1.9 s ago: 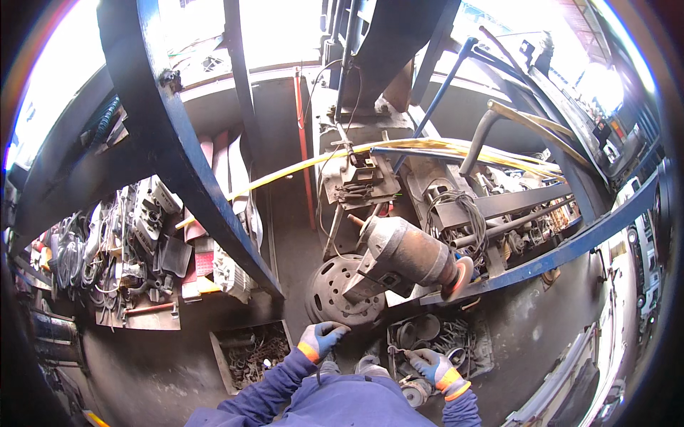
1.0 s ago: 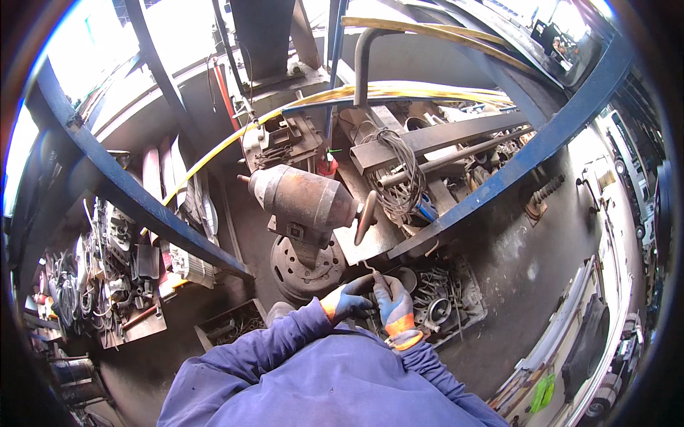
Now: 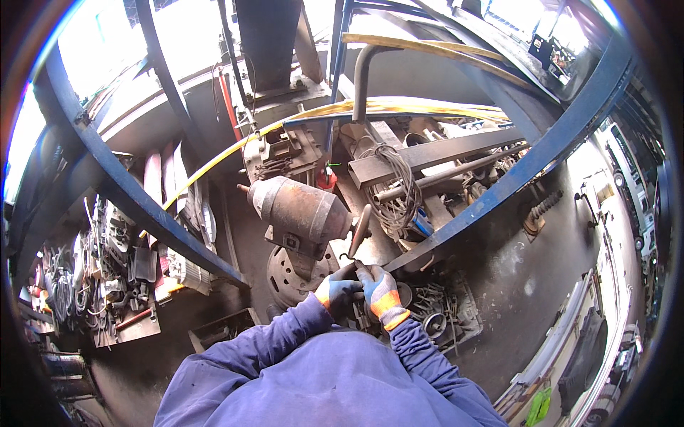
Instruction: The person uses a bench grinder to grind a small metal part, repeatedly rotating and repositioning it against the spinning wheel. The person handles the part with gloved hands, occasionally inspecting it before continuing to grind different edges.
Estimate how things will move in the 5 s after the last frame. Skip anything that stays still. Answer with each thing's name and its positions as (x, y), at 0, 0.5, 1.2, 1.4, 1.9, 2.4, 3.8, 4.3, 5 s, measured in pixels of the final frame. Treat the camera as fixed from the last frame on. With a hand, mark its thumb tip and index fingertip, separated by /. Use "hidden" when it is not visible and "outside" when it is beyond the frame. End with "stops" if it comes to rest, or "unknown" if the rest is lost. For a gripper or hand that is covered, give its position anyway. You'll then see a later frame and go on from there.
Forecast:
small dark metal rod with hooked end: (361, 267) (369, 270) (364, 269) (355, 277) (354, 295) (360, 282) (374, 283) (365, 282) (362, 261)
left hand: (365, 298)/(369, 286) (371, 303)/(377, 287) (366, 298)/(369, 286) (345, 275)/(353, 279) (337, 281)/(342, 281) (350, 273)/(357, 270) (362, 281)/(369, 280) (346, 273)/(350, 278) (338, 268)/(340, 265)
right hand: (361, 268)/(359, 268) (369, 271)/(369, 273) (363, 271)/(360, 271) (363, 276)/(355, 287) (359, 287)/(353, 306) (365, 277)/(367, 284) (379, 288)/(378, 285) (371, 283)/(368, 286) (372, 258)/(370, 265)

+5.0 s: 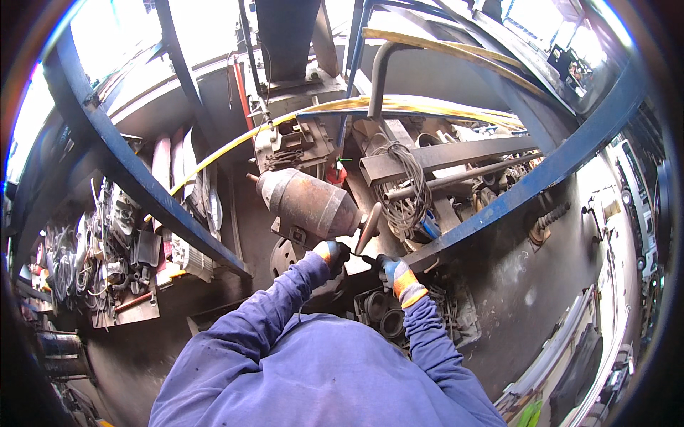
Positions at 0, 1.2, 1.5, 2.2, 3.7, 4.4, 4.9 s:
small dark metal rod with hooked end: (368, 259) (366, 257) (361, 258) (343, 255) (342, 256) (355, 259) (363, 261)
left hand: (343, 264)/(345, 262) (338, 249)/(338, 256) (334, 250)/(331, 257) (322, 252)/(321, 260) (328, 254)/(328, 264) (339, 260)/(341, 268) (346, 258)/(349, 264)
right hand: (379, 257)/(376, 264) (379, 261)/(376, 263) (372, 264)/(369, 264) (362, 261)/(360, 261) (364, 260)/(364, 259) (378, 264)/(378, 261) (383, 270)/(382, 265)

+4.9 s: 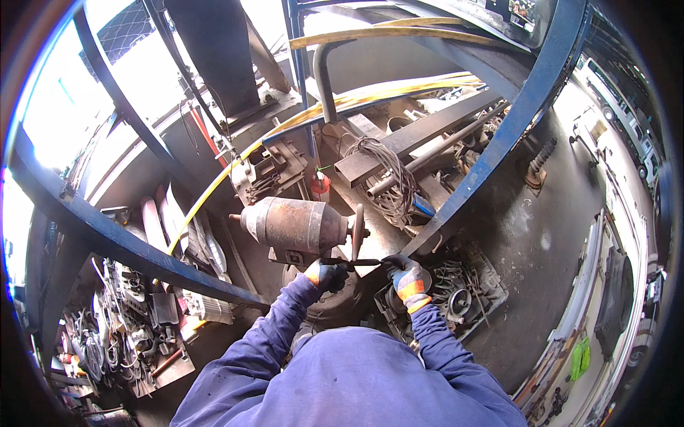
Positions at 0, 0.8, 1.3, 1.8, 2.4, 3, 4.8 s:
small dark metal rod with hooked end: (364, 263) (364, 260) (348, 263) (343, 262) (365, 259) (344, 264) (355, 262)
left hand: (346, 266)/(352, 269) (343, 266)/(349, 269) (328, 268)/(336, 269) (327, 273)/(333, 272) (345, 263)/(352, 269) (328, 271)/(334, 274) (338, 267)/(341, 270)
right hand: (386, 265)/(384, 261) (382, 262)/(381, 261) (369, 262)/(368, 260) (367, 263)/(364, 260) (383, 259)/(383, 258) (366, 263)/(366, 262) (376, 262)/(374, 262)

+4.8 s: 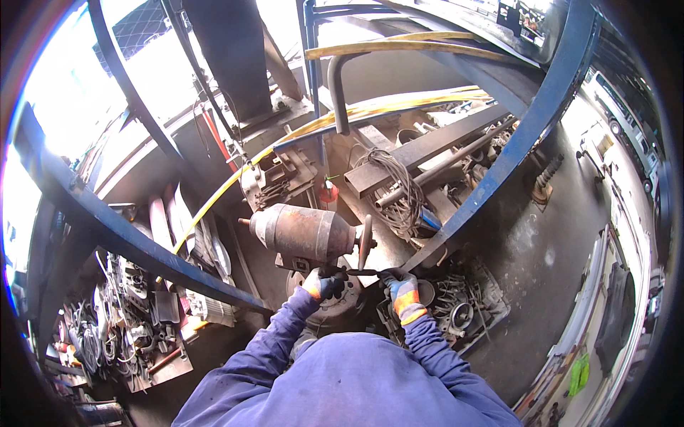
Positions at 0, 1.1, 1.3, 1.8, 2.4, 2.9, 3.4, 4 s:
left hand: (344, 276)/(347, 279) (346, 276)/(351, 280) (349, 276)/(353, 281) (338, 275)/(342, 279) (335, 280)/(342, 283) (346, 279)/(355, 278) (352, 274)/(361, 275) (332, 272)/(338, 274)
right hand: (382, 272)/(380, 272) (386, 275)/(385, 274) (389, 274)/(388, 272) (378, 275)/(377, 273) (377, 281)/(373, 284) (389, 279)/(384, 283) (394, 276)/(390, 279) (374, 274)/(368, 280)

